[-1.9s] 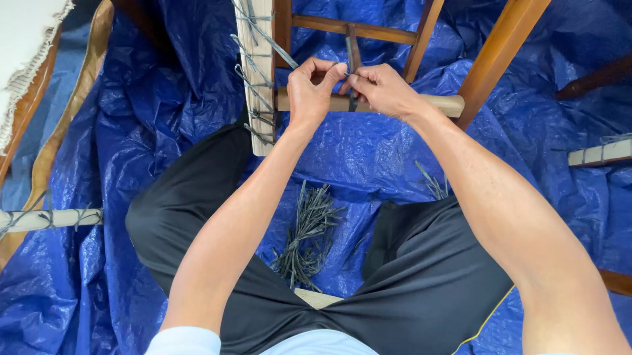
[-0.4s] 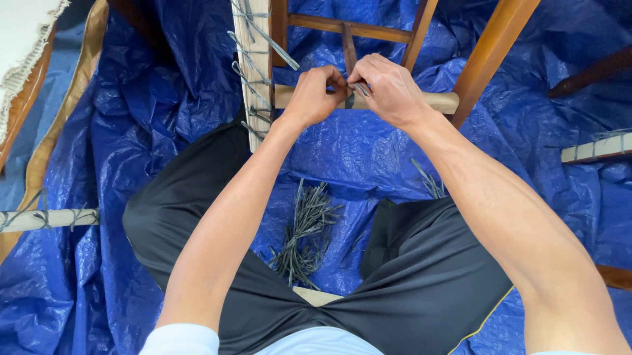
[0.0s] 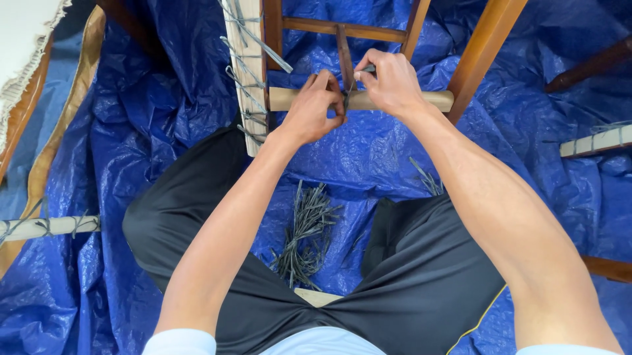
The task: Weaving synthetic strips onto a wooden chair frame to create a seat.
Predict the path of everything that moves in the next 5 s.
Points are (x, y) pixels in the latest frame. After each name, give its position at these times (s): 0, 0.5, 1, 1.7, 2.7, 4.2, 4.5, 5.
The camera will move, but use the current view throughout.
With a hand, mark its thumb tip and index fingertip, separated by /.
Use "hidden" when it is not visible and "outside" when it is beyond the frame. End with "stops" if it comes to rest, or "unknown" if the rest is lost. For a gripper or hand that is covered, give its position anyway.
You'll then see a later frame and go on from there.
left hand: (342, 123)/(336, 118) (339, 125)/(333, 121) (335, 126)/(331, 123) (345, 117)/(333, 114) (339, 96)/(333, 88) (340, 95)/(330, 73) (340, 95)/(327, 73) (337, 93)/(340, 84)
right hand: (356, 74)/(361, 70) (351, 91)/(353, 86) (349, 86)/(352, 81) (346, 80)/(351, 80) (342, 88)/(346, 98) (348, 94)/(348, 87) (348, 93)/(348, 85) (348, 91)/(352, 82)

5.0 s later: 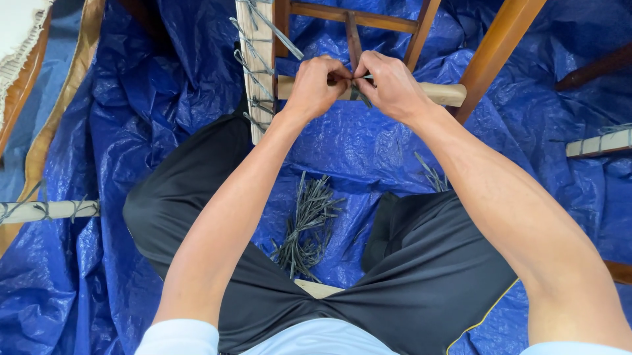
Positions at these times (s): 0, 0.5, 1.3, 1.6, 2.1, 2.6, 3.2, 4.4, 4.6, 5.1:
bundle of grey synthetic strips: (306, 225) (306, 225) (306, 225) (306, 225) (306, 225) (306, 225) (306, 219) (308, 186) stops
left hand: (346, 83)/(349, 74) (346, 87)/(345, 79) (345, 97)/(340, 91) (347, 102)/(341, 94) (346, 104)/(339, 98) (321, 132)/(323, 119) (309, 223)/(298, 206) (312, 200)/(316, 189) stops
right hand: (357, 82)/(362, 72) (356, 81)/(361, 72) (363, 76)/(364, 73) (365, 72)/(369, 68) (366, 68)/(370, 64) (370, 56)/(375, 45) (340, 81)/(351, 77) (351, 129)/(337, 123) (349, 138)/(334, 128) (342, 127)/(347, 131)

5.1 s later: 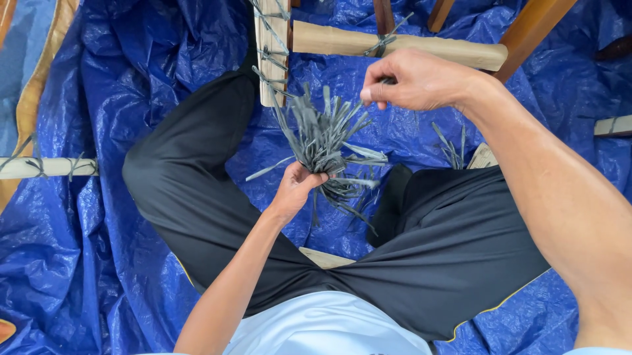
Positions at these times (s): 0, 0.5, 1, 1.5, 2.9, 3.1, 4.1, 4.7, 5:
bundle of grey synthetic strips: (322, 162) (314, 176) (292, 190) stops
grey synthetic strip: (348, 120) (358, 72) (372, 49) (390, 46) (355, 69) (356, 69) (359, 47) (362, 16) (356, 71)
left hand: (324, 176)/(329, 165) (311, 184)/(314, 178) (340, 106)/(314, 67) outside (366, 38)/(353, 46) (366, 45)/(360, 57) outside/(367, 24) outside/(361, 18) outside/(358, 30)
right hand: (366, 101)/(371, 105) outside/(412, 4) (384, 37)/(387, 47) (383, 21)/(363, 41) (343, 77)/(340, 81) (347, 63)/(346, 63) (390, 1)/(382, 31) (381, 11)/(370, 30) (364, 116)/(351, 121)

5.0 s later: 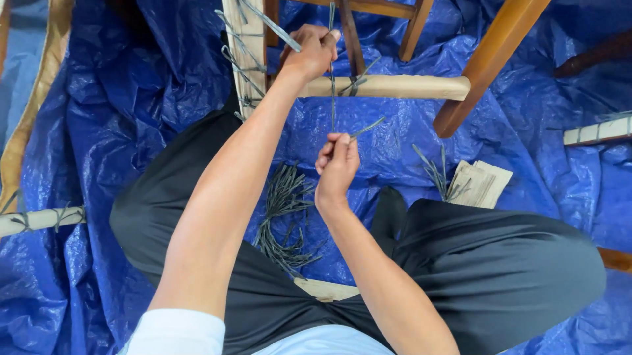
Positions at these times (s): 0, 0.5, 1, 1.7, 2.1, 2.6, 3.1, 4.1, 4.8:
grey synthetic strip: (333, 94) (333, 87) (330, 88) (333, 64) stops
left hand: (339, 30)/(332, 57) (337, 38)/(329, 56) (337, 54)/(330, 76) (342, 23)/(338, 50) (342, 24)/(342, 46) (340, 21)/(339, 40) (337, 19)/(338, 36) (315, 26)/(326, 23) (338, 73)/(331, 48)
right hand: (345, 134)/(333, 140) (333, 103)/(327, 109) (335, 67)/(328, 62) (331, 159)/(341, 161) (354, 53)/(350, 50) (337, 60)/(336, 63) (337, 66)/(333, 65) (338, 57)/(334, 69) (338, 57)/(342, 65)

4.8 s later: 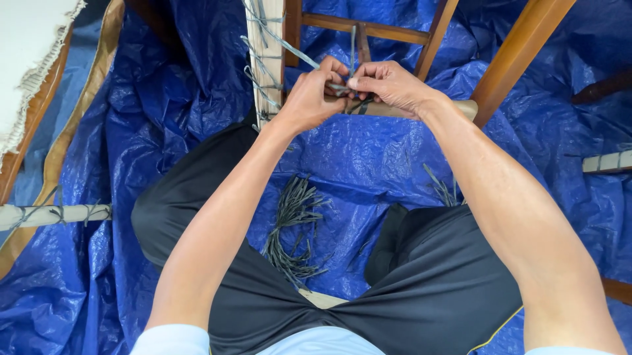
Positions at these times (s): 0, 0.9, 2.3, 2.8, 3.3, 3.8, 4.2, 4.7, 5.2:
left hand: (348, 99)/(344, 76) (343, 89)/(344, 86) (345, 93)/(339, 88) (350, 90)/(329, 91) (336, 118)/(323, 117) (336, 114)/(329, 114) (335, 112)/(325, 113) (344, 96)/(332, 102) (343, 72)/(337, 82)
right hand: (350, 85)/(353, 92) (356, 86)/(357, 81) (353, 88)/(353, 83) (354, 81)/(357, 77) (353, 75)/(355, 72) (345, 89)/(350, 85) (348, 81)/(353, 77) (345, 83)/(347, 80) (343, 94)/(342, 95)

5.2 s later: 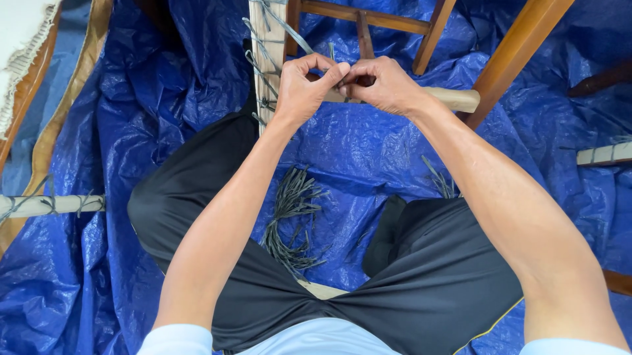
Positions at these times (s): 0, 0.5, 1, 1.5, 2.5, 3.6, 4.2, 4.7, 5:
left hand: (345, 66)/(339, 77) (330, 66)/(336, 49) (337, 75)/(339, 58) (346, 94)/(348, 70) (343, 84)/(331, 69) (341, 86)/(335, 83) (343, 102)/(335, 98) (342, 107)/(331, 104) (339, 104)/(334, 91)
right hand: (344, 89)/(342, 90) (345, 82)/(347, 90) (347, 90)/(347, 89) (350, 90)/(352, 86) (352, 88)/(351, 75) (349, 74)/(355, 76) (353, 70)/(359, 70) (352, 67)/(361, 68) (357, 64)/(368, 55)

